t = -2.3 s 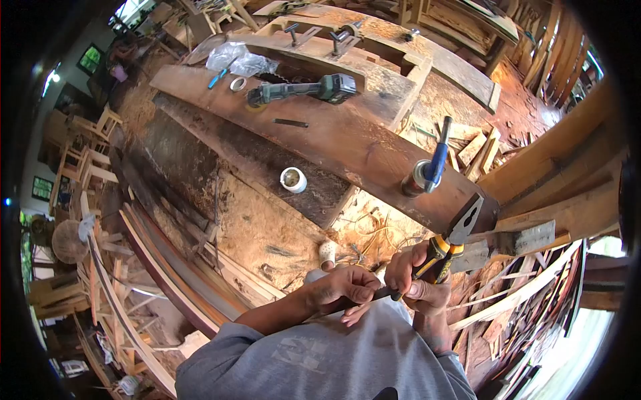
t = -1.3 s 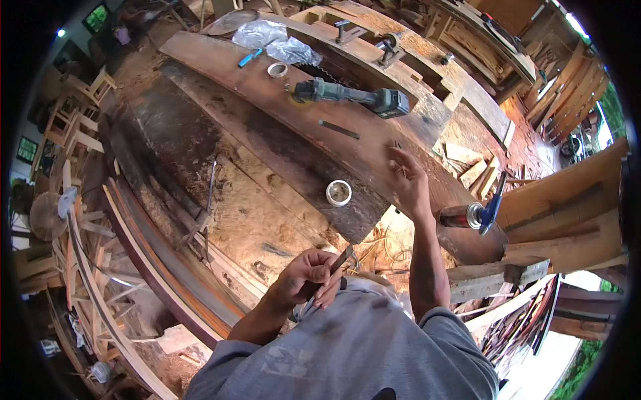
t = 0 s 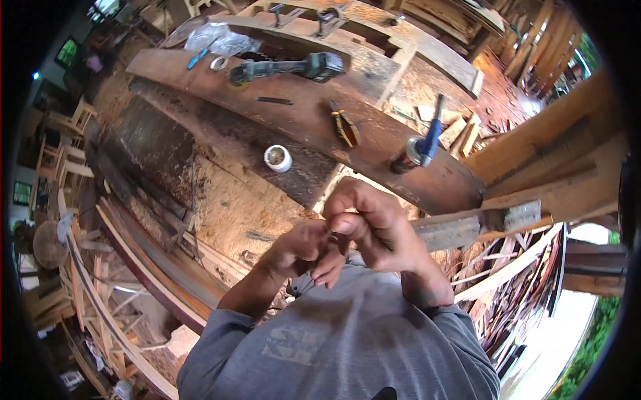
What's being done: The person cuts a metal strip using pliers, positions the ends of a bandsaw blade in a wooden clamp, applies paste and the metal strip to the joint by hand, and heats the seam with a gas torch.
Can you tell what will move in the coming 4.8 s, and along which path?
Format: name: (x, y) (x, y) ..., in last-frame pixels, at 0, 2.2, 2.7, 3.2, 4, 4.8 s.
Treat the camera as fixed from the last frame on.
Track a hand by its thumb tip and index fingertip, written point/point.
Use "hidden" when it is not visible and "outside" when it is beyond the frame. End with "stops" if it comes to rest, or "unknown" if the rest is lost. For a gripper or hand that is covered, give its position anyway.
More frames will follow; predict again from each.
long bandsaw blade: (329, 245) hidden hidden (426, 275) (205, 137) (361, 196)

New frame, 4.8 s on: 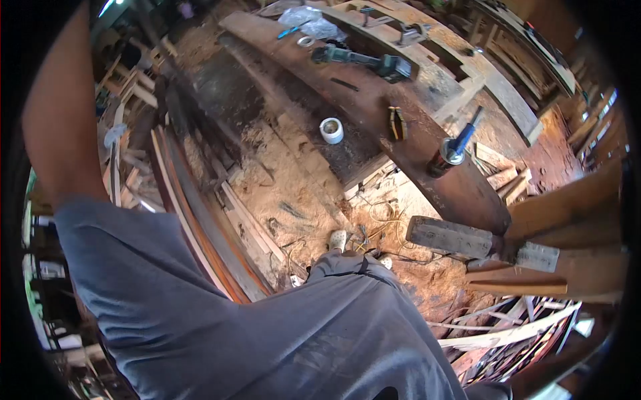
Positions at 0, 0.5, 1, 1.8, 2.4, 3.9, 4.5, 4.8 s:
long bandsaw blade: (385, 155) (437, 210) (366, 220) (449, 231) (444, 242) (456, 237) (452, 244) (462, 239)

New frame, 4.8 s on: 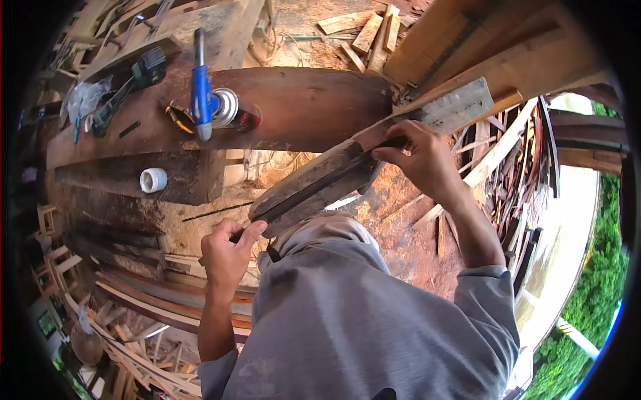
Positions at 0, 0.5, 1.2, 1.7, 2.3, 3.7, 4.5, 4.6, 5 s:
long bandsaw blade: (319, 186) (312, 191) (309, 193) (309, 190) (296, 201) (290, 203) (277, 211) stops
left hand: (260, 220)/(242, 234) (263, 222)/(245, 234) (262, 223)/(242, 235) (260, 221)/(240, 236) (264, 224)/(244, 237) (273, 213)/(257, 195) (270, 213)/(254, 194) stops
right hand: (379, 151)/(390, 132) (379, 153)/(395, 146) (373, 152)/(390, 143) (366, 144)/(368, 127) (346, 188)/(333, 178) (289, 223)/(286, 214) (291, 222)/(280, 212) (284, 222)/(277, 211) (280, 218)/(273, 210)

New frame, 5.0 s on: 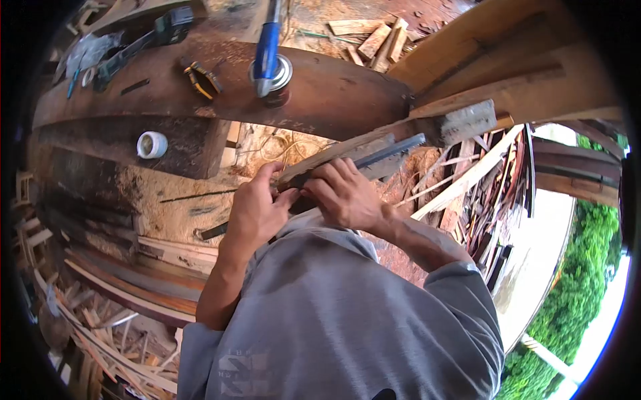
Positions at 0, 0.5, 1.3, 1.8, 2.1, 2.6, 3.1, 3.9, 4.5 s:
long bandsaw blade: (302, 184) (335, 177) (367, 168) (365, 158) (365, 161) (324, 193) stops
left hand: (295, 190)/(278, 164) (294, 190)/(277, 163) (353, 168)/(336, 145) (350, 164)/(335, 147) (353, 166)/(340, 149) (425, 133)/(415, 126) (414, 134)/(397, 136) (166, 235)/(172, 232) (134, 92)/(137, 78)
right hand: (311, 193)/(309, 183) (377, 178)/(380, 156) (382, 169)/(378, 154) (379, 162)/(381, 151) (379, 162)/(381, 152) (398, 240)/(401, 236) (393, 237)/(397, 237) (304, 267)/(309, 262) (332, 275)/(338, 274)

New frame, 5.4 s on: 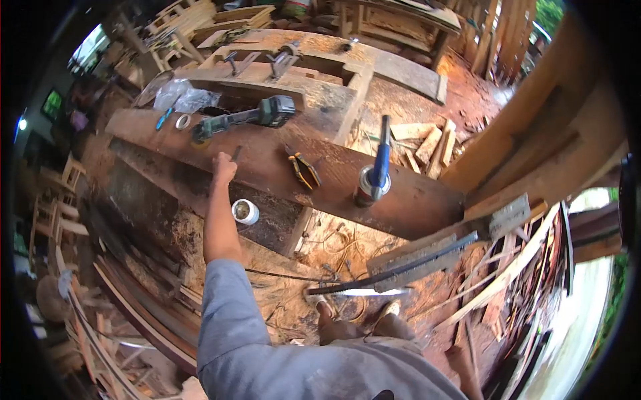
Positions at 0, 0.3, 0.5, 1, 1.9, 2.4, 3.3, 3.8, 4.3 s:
short piece of saw blade: (235, 155) (226, 155) (225, 159) (212, 166) (517, 238) (523, 241) (513, 233) (511, 226) (492, 222)
left hand: (230, 160)/(228, 161) (230, 154)/(229, 155) (225, 162)/(225, 164) (216, 161)/(204, 141) (488, 222)/(479, 207) (525, 232)/(515, 212) (506, 237)/(500, 218) (479, 220)/(472, 202) (475, 232)/(471, 219)
right hand: (445, 350)/(446, 351) (420, 361)/(422, 363) (408, 367)/(410, 368) (439, 339)/(438, 340) (529, 227)/(524, 224) (511, 246)/(521, 225) (516, 222)/(513, 214) (524, 215)/(522, 211) (501, 211)/(501, 206)

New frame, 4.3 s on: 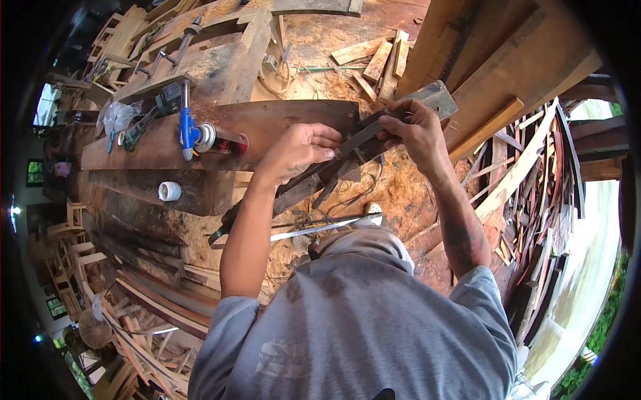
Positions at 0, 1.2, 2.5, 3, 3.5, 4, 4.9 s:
left hand: (335, 152)/(340, 135) (336, 152)/(344, 143) (345, 151)/(349, 138) (343, 153)/(346, 137) (346, 150)/(347, 144) (332, 160)/(342, 150) (336, 155)/(340, 149)
right hand: (382, 114)/(388, 107) (432, 133)/(438, 118) (403, 118)/(409, 109) (402, 123)/(399, 115) (382, 158)/(385, 132) (384, 159)/(385, 130) (390, 159)/(395, 131)

